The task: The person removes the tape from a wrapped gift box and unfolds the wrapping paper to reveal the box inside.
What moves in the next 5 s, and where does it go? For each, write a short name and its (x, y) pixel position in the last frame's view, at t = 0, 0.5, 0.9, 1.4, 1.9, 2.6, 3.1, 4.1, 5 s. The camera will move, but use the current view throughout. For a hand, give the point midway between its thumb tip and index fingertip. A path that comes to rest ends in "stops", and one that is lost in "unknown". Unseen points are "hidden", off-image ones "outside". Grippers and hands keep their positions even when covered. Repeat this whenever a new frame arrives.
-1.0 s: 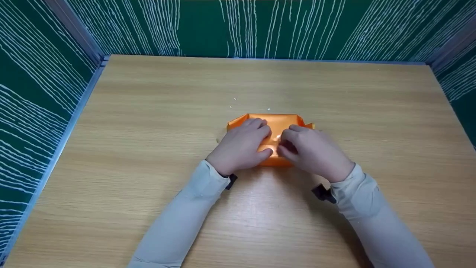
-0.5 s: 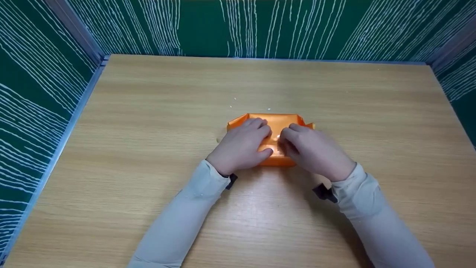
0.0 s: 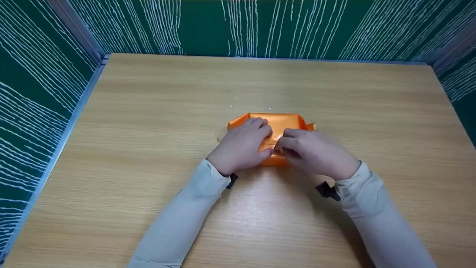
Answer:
strip of clear tape: (277, 147) (277, 147) (277, 147) (278, 144) (280, 142) (283, 140) (282, 142) (290, 137) (280, 95)
left hand: (280, 143) (280, 143) (278, 144) (279, 143) (278, 144) (279, 143) (279, 143) (282, 137) (281, 131)
right hand: (288, 154) (284, 154) (287, 154) (290, 148) (294, 145) (291, 143) (294, 146) (301, 142) (299, 140)

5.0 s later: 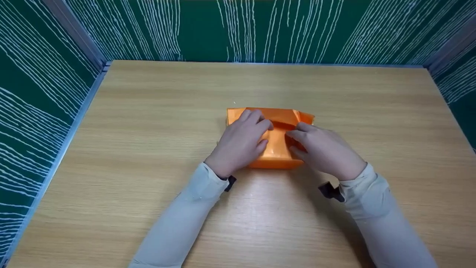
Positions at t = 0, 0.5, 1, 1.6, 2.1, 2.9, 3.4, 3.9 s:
orange wrapping paper: (271, 138) (272, 133) (271, 126) (270, 127) (269, 129) stops
strip of clear tape: (276, 99) (271, 78) stops
left hand: (279, 134) (275, 138) (274, 139) (252, 110) (253, 128) (252, 136) (252, 172) (256, 153)
right hand: (297, 143) (297, 130) (308, 124) (305, 124) (306, 123) (303, 124) (304, 127) unknown

